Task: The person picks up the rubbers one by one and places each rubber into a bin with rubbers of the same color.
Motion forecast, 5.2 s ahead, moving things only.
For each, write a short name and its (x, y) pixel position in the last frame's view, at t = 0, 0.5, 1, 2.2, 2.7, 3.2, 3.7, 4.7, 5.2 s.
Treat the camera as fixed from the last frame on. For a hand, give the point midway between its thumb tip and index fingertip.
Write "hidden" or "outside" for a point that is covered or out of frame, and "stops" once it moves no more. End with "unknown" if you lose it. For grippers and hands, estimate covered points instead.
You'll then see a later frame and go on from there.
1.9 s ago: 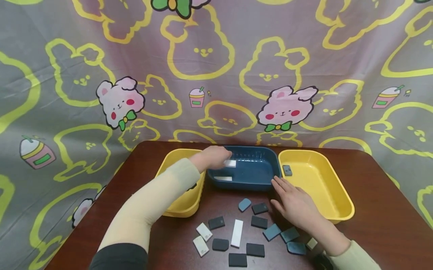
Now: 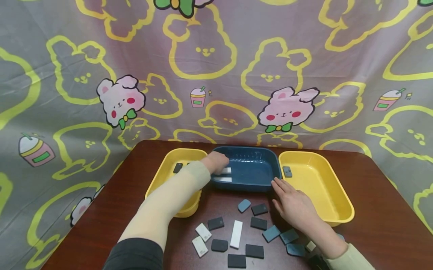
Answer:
black rubber: (215, 223) (215, 223) (215, 223) (215, 223) (221, 222) (221, 222) (221, 223) (198, 177) (193, 161)
left hand: (222, 169) (223, 170) (223, 169) (222, 193) (220, 225) (220, 226) (219, 225) (201, 180) (195, 163)

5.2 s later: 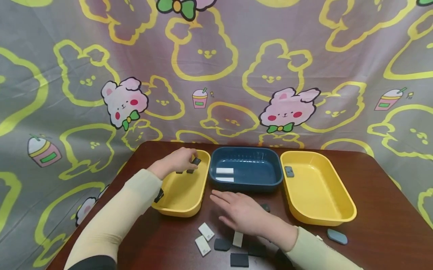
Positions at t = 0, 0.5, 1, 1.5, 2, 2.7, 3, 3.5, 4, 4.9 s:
black rubber: (196, 161) (201, 162) (202, 165) (203, 164) (201, 169) stops
left hand: (197, 163) (202, 167) (202, 171) (203, 171) (203, 170) (198, 165) (205, 183) (220, 222) (216, 238) (210, 235)
right hand: (214, 209) (201, 220) (202, 218) (202, 218) (202, 218) (233, 197) (253, 188) (269, 189) (270, 190) (273, 188)

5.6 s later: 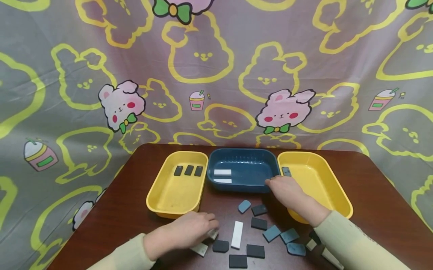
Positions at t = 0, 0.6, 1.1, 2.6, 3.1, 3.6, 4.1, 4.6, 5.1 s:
small white rubber: (212, 234) (221, 195) (228, 164) hidden hidden (222, 164) stops
left hand: (213, 234) (224, 198) (230, 167) (224, 160) (225, 162) (227, 162) (222, 195) (222, 240) (222, 251)

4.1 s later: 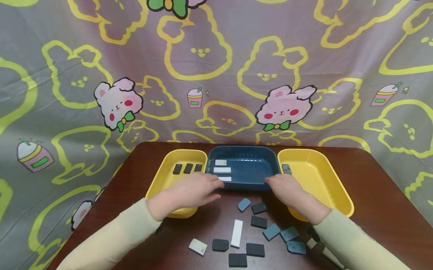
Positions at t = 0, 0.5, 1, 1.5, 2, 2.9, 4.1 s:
rounded black rubber: (221, 245) (221, 245) (222, 246) (222, 245) (215, 232) (171, 183) (173, 179)
left hand: (221, 194) (221, 240) (221, 251) (222, 248) (218, 233) (175, 185) (171, 182)
right hand: (271, 188) (270, 188) (271, 189) (270, 188) (270, 189) (218, 194) (196, 210)

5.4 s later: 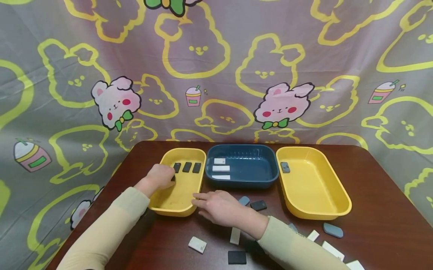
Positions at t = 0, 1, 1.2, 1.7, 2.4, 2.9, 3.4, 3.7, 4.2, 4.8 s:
black rubber: (258, 205) (258, 205) (258, 206) (256, 208) (253, 210) (249, 203) (218, 179) (192, 167) (178, 175) (182, 181)
left hand: (170, 181) (158, 173) (158, 178) (157, 180) (156, 177) stops

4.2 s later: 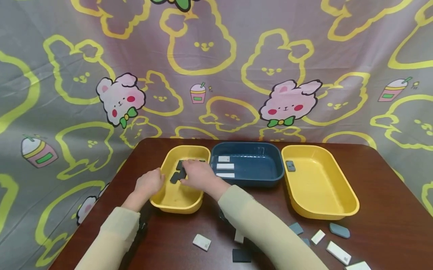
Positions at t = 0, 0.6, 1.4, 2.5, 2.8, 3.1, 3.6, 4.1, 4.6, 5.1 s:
black rubber: (263, 219) (263, 219) (263, 219) (263, 219) (263, 219) (263, 219) (259, 218) (259, 216) (248, 197) (221, 178)
right hand: (182, 175) (187, 178) (184, 175) (227, 167) (247, 176) (260, 208) (259, 222) (258, 218) (245, 201) (217, 181)

